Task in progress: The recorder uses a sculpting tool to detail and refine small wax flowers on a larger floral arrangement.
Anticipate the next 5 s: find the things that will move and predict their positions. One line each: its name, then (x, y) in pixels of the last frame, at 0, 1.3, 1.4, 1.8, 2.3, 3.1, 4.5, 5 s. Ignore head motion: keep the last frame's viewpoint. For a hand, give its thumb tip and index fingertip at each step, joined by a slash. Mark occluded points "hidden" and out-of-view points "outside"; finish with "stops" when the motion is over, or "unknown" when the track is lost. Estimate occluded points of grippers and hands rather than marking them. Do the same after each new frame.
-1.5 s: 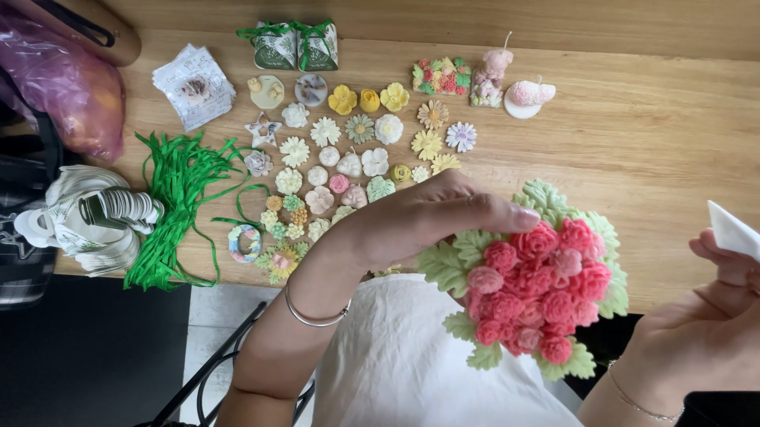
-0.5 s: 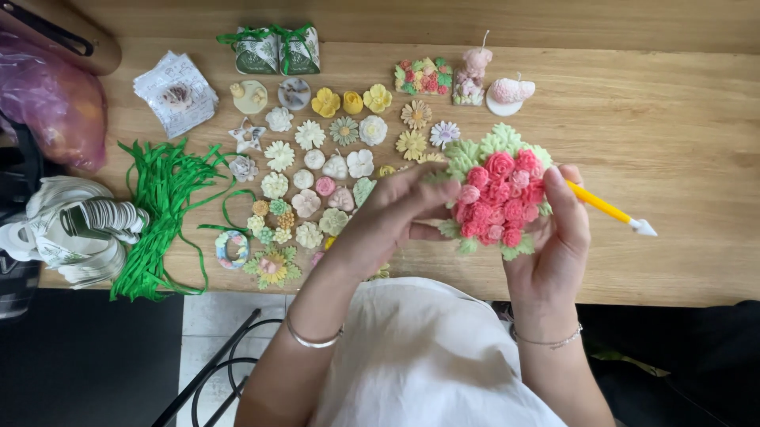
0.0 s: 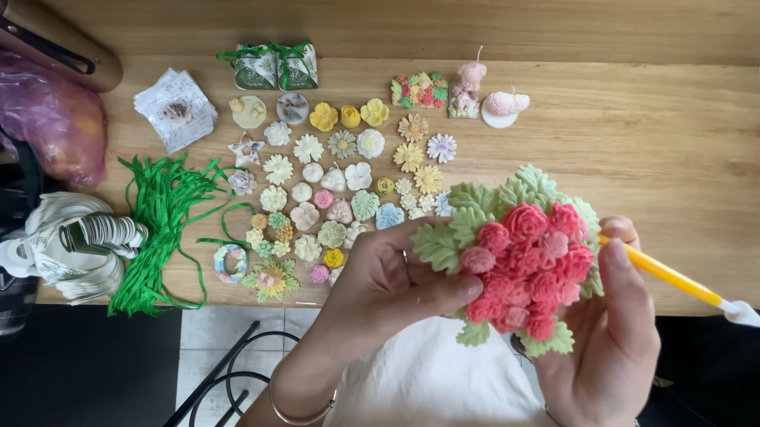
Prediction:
pink wax rose arrangement with green leaves: (520, 263) (457, 178) (457, 177) (459, 177) (458, 178) (462, 176) (447, 144) (449, 144)
yellow sculpting tool with white tips: (659, 272) (650, 263) (581, 290) (534, 291) (545, 298) (603, 254) (455, 271) (478, 280)
left hand: (468, 287)/(477, 234) (450, 199)/(434, 164) (452, 199)/(435, 164) (454, 202)/(436, 164) (456, 203)/(437, 167) (410, 177)/(436, 167) (417, 187)/(411, 155) (419, 186)/(418, 156)
right hand: (627, 252)/(611, 229) (581, 214)/(603, 216) (526, 219)/(547, 229) (484, 222)/(496, 218) (489, 224)/(500, 221) (528, 211)/(541, 203) (443, 234)/(442, 209) (462, 237)/(449, 215)

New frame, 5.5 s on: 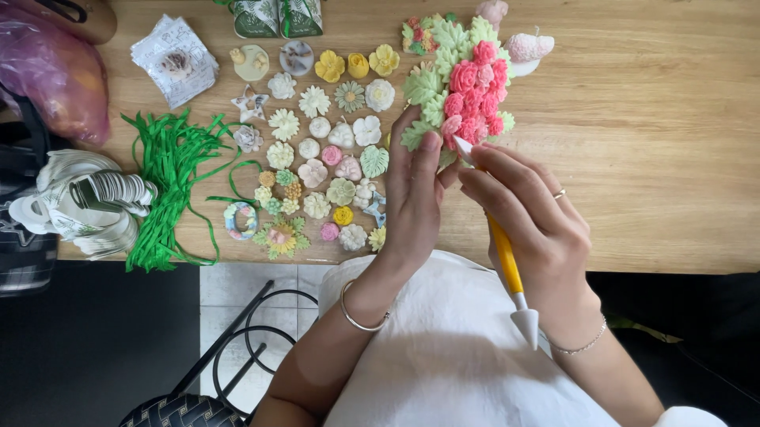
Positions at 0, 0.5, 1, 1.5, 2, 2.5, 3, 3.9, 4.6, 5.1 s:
yellow sculpting tool with white tips: (500, 241) (519, 251) (542, 236) (534, 244) (512, 256) (489, 256) (517, 275) (504, 249) (493, 240) (491, 240)
left hand: (426, 138)/(428, 104) (421, 139)/(424, 101) (425, 143)/(431, 109) (425, 142)/(431, 109) (421, 143)/(426, 107) (417, 138)/(420, 102) (414, 134)/(414, 98) (420, 136)/(420, 97) (427, 145)/(425, 110) (422, 143)/(423, 108)
right hand: (478, 186)/(469, 168) (488, 192)/(476, 175) (501, 188)/(483, 175) (501, 194)/(480, 178) (482, 194)/(472, 182) (473, 191)/(465, 176) (472, 207)/(473, 196) (472, 188)/(475, 170) (482, 189)/(463, 165) (479, 194)/(462, 169)

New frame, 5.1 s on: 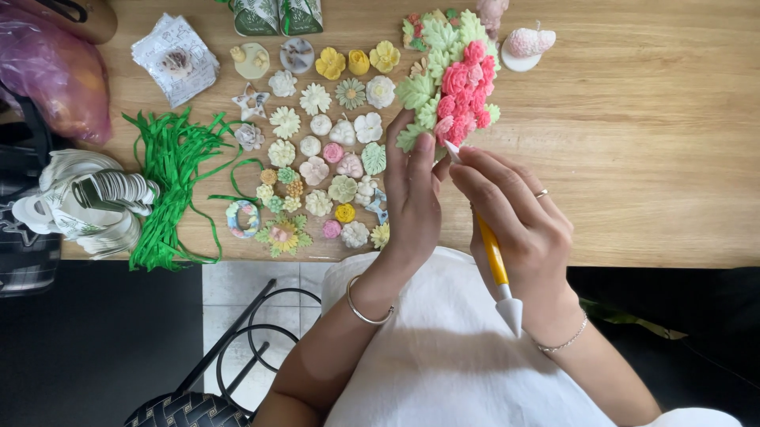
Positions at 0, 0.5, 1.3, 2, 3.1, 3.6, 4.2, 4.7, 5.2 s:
pink wax rose arrangement with green leaves: (457, 85) (463, 88) (466, 89) (471, 96) (473, 91) (472, 88) (461, 64) (488, 72) (487, 66)
yellow sculpting tool with white tips: (488, 237) (495, 242) (507, 247) (549, 284) (492, 236) (497, 254) (572, 301) (550, 204) (547, 207)
left hand: (420, 141)/(420, 107) (415, 137)/(420, 103) (415, 134)/(418, 98) (401, 128)/(417, 94) (424, 137)/(425, 99) (424, 133)/(422, 97) (400, 100)/(421, 71) (439, 112)/(441, 74) (440, 109)/(444, 73)
right hand: (477, 192)/(459, 166) (484, 188)/(461, 163) (491, 194)/(468, 167) (496, 222)/(487, 212) (465, 182)/(467, 167) (465, 195)/(465, 182) (489, 250)/(512, 240) (485, 158)/(499, 152) (475, 159)/(489, 148)

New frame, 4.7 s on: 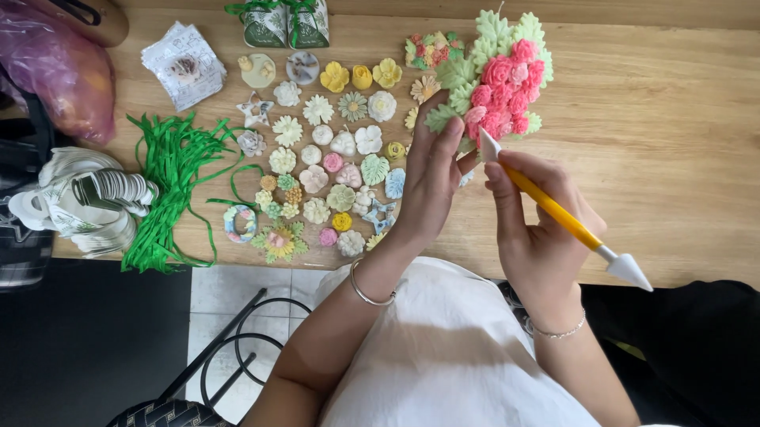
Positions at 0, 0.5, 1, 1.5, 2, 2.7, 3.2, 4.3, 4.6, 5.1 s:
pink wax rose arrangement with green leaves: (498, 87) (496, 81) (496, 78) (502, 84) (492, 84) (495, 88) (498, 95) (503, 101) (504, 100) (511, 105)
yellow sculpting tool with white tips: (556, 211) (553, 214) (546, 219) (537, 208) (514, 218) (551, 219) (551, 232) (555, 231) (562, 234) (576, 228)
left hand: (450, 122)/(452, 87) (451, 119)/(454, 86) (448, 117)/(446, 86) (458, 130)/(458, 100) (452, 128)/(446, 95) (450, 128)/(447, 96) (439, 119)/(449, 92) (443, 122)/(458, 98) (445, 121)/(457, 94) (445, 123)/(462, 100)
right hand: (494, 166)/(508, 161) (485, 167)/(499, 156) (487, 165)/(503, 154) (484, 157)/(498, 148) (474, 167)/(491, 156) (482, 173)/(496, 165) (484, 183)/(499, 176) (486, 186)/(497, 176) (490, 189)/(502, 178) (497, 187)/(505, 174)

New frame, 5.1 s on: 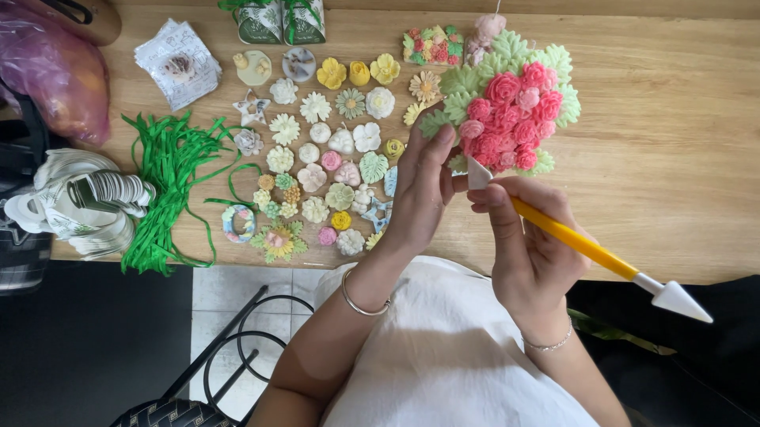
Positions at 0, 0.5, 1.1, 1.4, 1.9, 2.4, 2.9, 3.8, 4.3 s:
pink wax rose arrangement with green leaves: (508, 111) (512, 112) (513, 108) (521, 117) (505, 99) (487, 92) (501, 95) (518, 104) (516, 102)
yellow sculpting tool with white tips: (574, 240) (599, 257) (575, 251) (563, 245) (593, 296) (554, 288) (553, 264) (575, 267) (587, 293)
left hand: (441, 131)/(458, 106) (447, 131)/(464, 105) (444, 132)/(461, 103) (451, 134)/(467, 114) (443, 132)/(451, 97) (428, 128)/(432, 95) (444, 134)/(447, 98) (453, 139)/(461, 106) (451, 137)/(460, 102)
right hand: (494, 196)/(501, 183) (513, 201)/(522, 187) (497, 202)/(509, 189) (492, 199)/(504, 186) (517, 228)/(530, 223) (477, 222)/(490, 217) (485, 199)/(501, 191) (499, 203)/(511, 192) (512, 223)/(521, 217)

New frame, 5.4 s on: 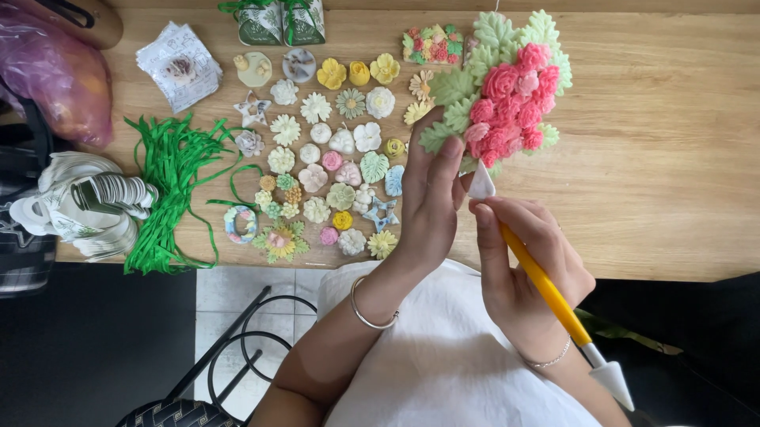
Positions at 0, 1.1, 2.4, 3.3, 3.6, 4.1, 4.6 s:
pink wax rose arrangement with green leaves: (506, 96) (498, 96) (511, 121) (486, 106) stops
yellow sculpting tool with white tips: (544, 282) (560, 307) (653, 322) (493, 257) (479, 245) (489, 248) (492, 248)
left hand: (450, 142)/(452, 106) (429, 130)/(450, 103) (458, 163)/(463, 120) (409, 129)/(441, 99) stops
right hand: (483, 207)/(497, 198) (494, 239)/(515, 228) (613, 251)/(628, 247) (481, 211)/(480, 194) (470, 209)/(462, 185) stops

